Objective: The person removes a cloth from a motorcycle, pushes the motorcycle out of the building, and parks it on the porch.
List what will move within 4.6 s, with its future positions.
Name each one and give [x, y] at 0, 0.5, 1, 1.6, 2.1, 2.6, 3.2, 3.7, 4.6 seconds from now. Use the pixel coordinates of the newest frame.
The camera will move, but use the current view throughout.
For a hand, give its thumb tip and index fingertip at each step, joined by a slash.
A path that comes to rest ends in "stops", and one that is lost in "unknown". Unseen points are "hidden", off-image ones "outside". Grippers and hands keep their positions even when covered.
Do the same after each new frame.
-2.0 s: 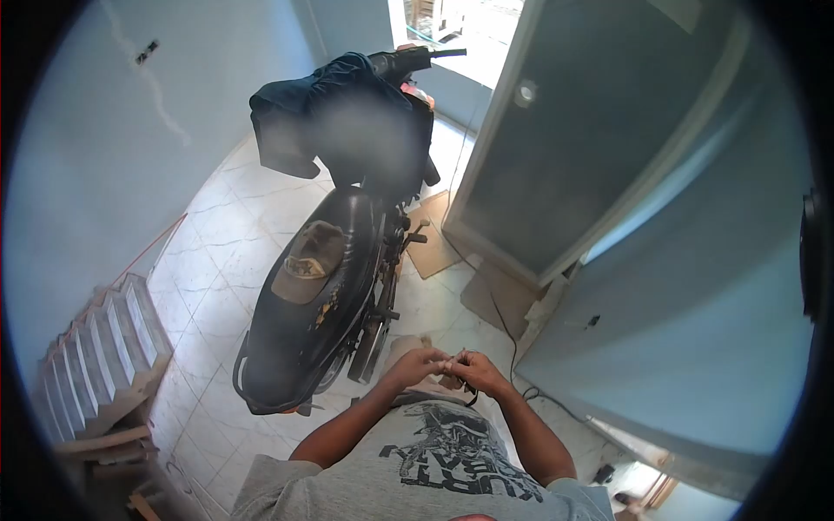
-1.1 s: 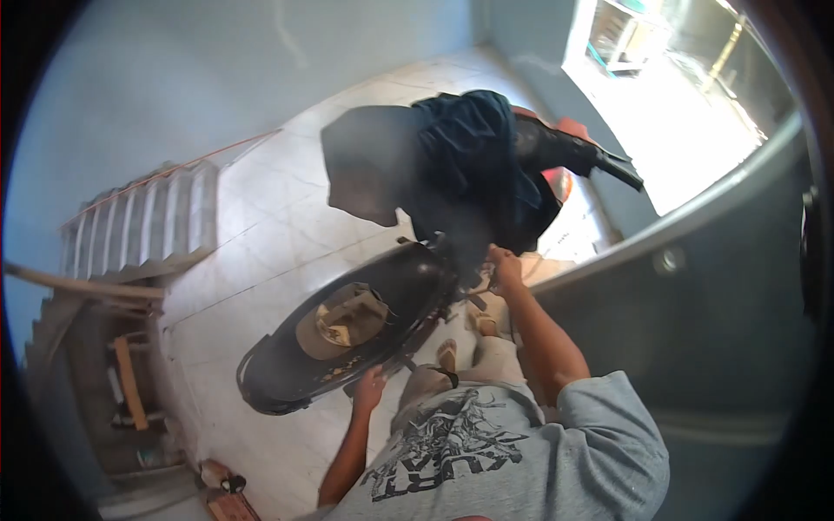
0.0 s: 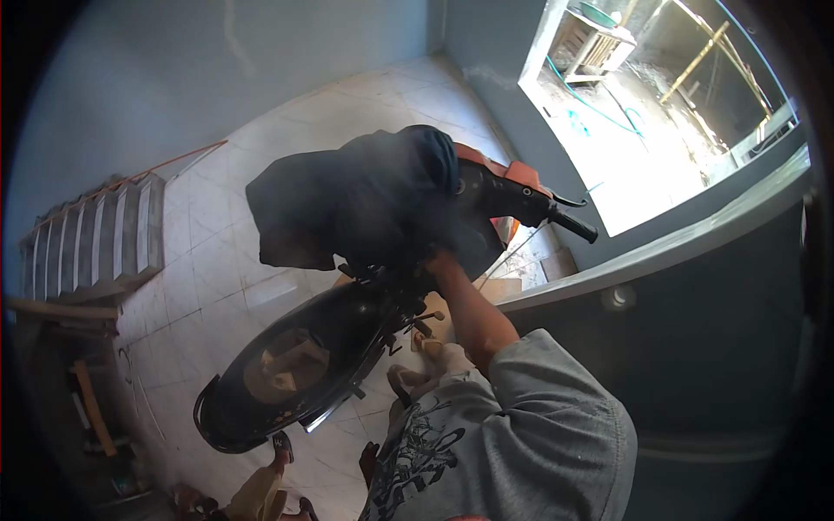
keys on a strap: hidden hidden hidden hidden hidden hidden [395, 304] [410, 292] [404, 319]
left hand: [347, 416]/[350, 414] [173, 418]/[177, 411] [157, 390]/[161, 383] [338, 413]/[337, 408] [348, 417]/[347, 412] [353, 419]/[350, 415] [370, 390]/[361, 376] [386, 366]/[381, 349] [409, 325]/[408, 318]
right hand: [417, 260]/[423, 246] [418, 257]/[425, 245] [419, 255]/[424, 244] [422, 260]/[427, 250] [432, 250]/[434, 243] [434, 246]/[436, 242] [399, 281]/[395, 279] [415, 271]/[412, 270] [407, 293]/[398, 293]

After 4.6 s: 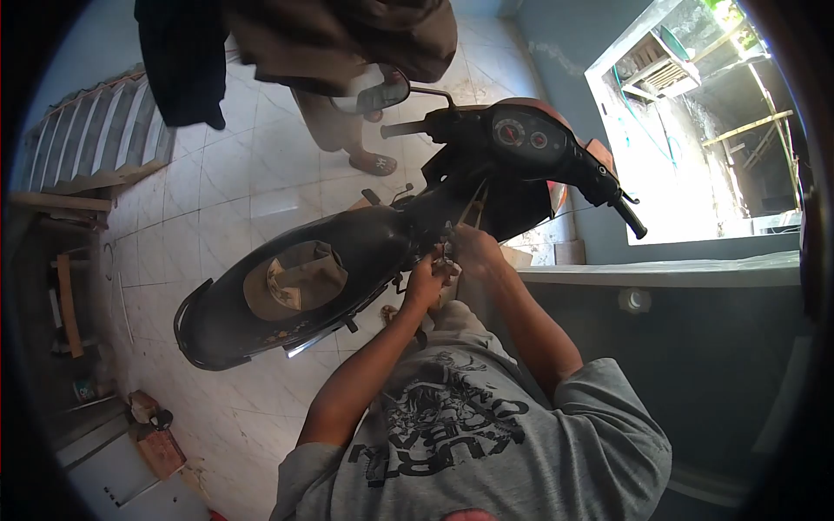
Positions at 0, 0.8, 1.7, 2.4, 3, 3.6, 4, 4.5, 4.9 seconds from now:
keys on a strap: [446, 255] [419, 277] [496, 206] stops
left hand: [450, 263]/[448, 256] [410, 276]/[403, 259] [351, 394]/[351, 387] [347, 370]/[348, 368] [351, 367]/[352, 364] [351, 372]/[350, 368] [353, 369]/[353, 365] [350, 366]/[351, 363] [364, 363]/[361, 358]
right hand: [458, 229]/[448, 226] [429, 293]/[418, 279] [510, 194]/[507, 195] [508, 190]/[508, 187] [511, 194]/[509, 192] [510, 192]/[508, 192] [511, 191]/[509, 188] [514, 186]/[512, 186] [512, 183]/[509, 185]

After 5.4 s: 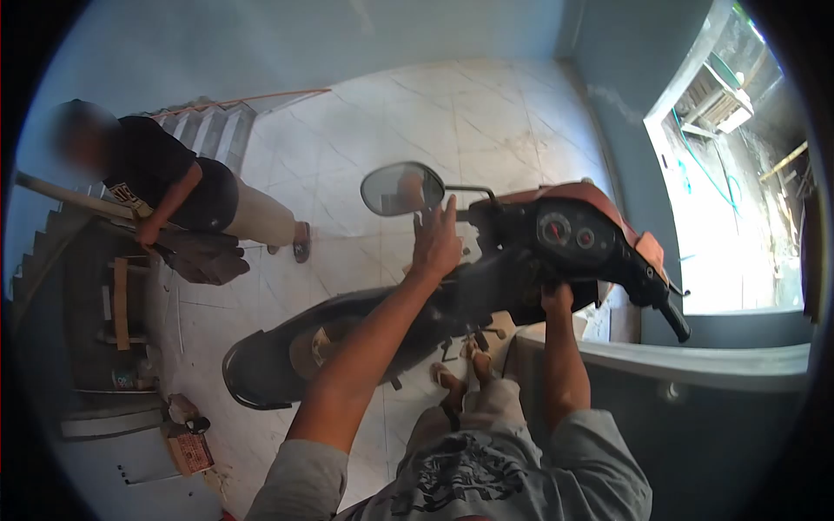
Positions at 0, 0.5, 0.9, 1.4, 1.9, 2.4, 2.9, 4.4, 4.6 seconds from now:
left hand: [460, 238]/[451, 199] [451, 194]/[461, 174] [453, 201]/[457, 194] [446, 221]/[449, 215] [451, 218]/[447, 214] [450, 213]/[447, 210] [448, 213]/[446, 200] [380, 467]/[379, 470] [371, 477]/[370, 476]
right hand: [558, 272]/[557, 267] [560, 275]/[561, 265] [565, 269]/[564, 264] [567, 263]/[562, 260] [560, 261]/[557, 256] [560, 264]/[558, 261] [554, 274]/[559, 270] [527, 303]/[529, 293] [427, 387]/[423, 377]

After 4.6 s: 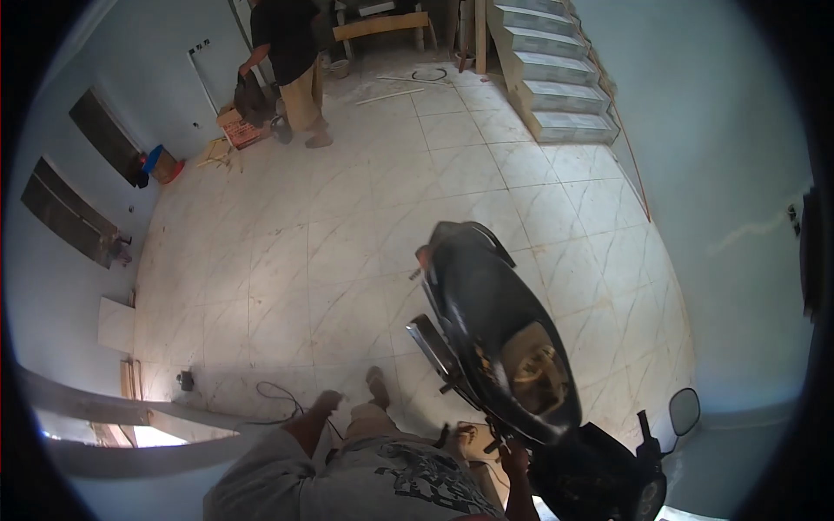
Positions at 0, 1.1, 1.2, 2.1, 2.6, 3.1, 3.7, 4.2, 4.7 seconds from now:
black and red motorcycle: [547, 423] [547, 423] [547, 423] [547, 423] [547, 423] [547, 423] [591, 393] [597, 410] [601, 425]
left hand: [345, 399]/[342, 394] [309, 225]/[312, 228] [317, 202]/[321, 205] [447, 123]/[447, 127] [515, 164]/[515, 168] [610, 276]/[607, 282] [632, 370]/[634, 379] unknown
right hand: [502, 448]/[507, 440] [471, 291]/[499, 298] [472, 292]/[492, 313] [434, 210]/[425, 209] [453, 223]/[450, 227] [418, 212]/[411, 215] [461, 243]/[446, 238] unknown

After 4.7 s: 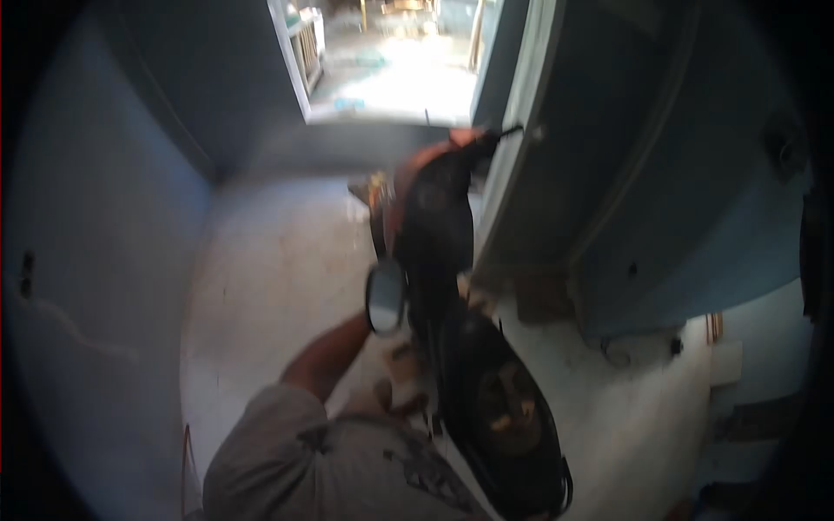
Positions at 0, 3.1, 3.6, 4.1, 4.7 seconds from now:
black and red motorcycle: [450, 326] hidden hidden [458, 314] [490, 320]

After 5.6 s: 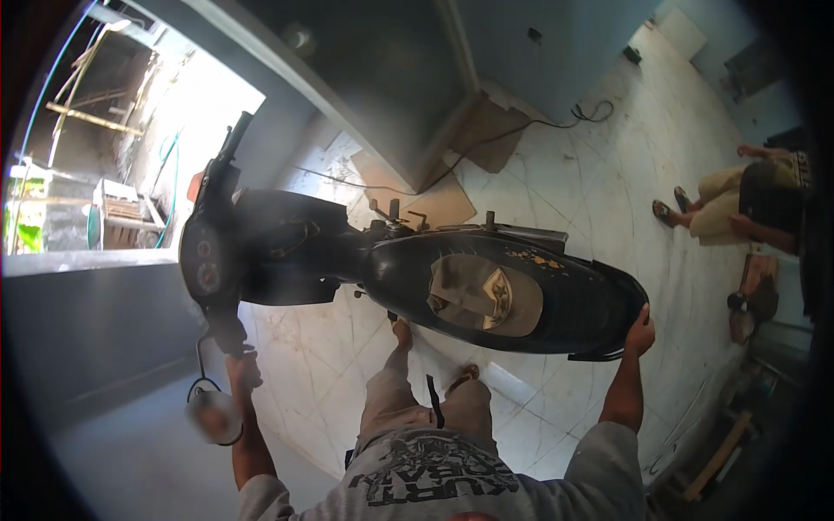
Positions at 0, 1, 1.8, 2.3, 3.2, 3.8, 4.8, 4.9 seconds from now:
black and red motorcycle: [384, 271] [434, 317] [492, 323] [557, 339] [673, 345] [683, 352] [684, 323] [687, 311]
left hand: [253, 353]/[251, 348] [254, 352]/[256, 349] [295, 319]/[295, 335] [368, 318]/[370, 333] [561, 287]/[560, 286] [658, 345]/[656, 345] [642, 306]/[644, 292] [642, 301]/[644, 286]
right hand: [646, 304]/[643, 319] [666, 327]/[659, 339] [672, 350]/[664, 359] [687, 384]/[676, 390] [710, 411]/[699, 416] [699, 440]/[688, 447] [712, 400]/[716, 401] [730, 357]/[738, 354]

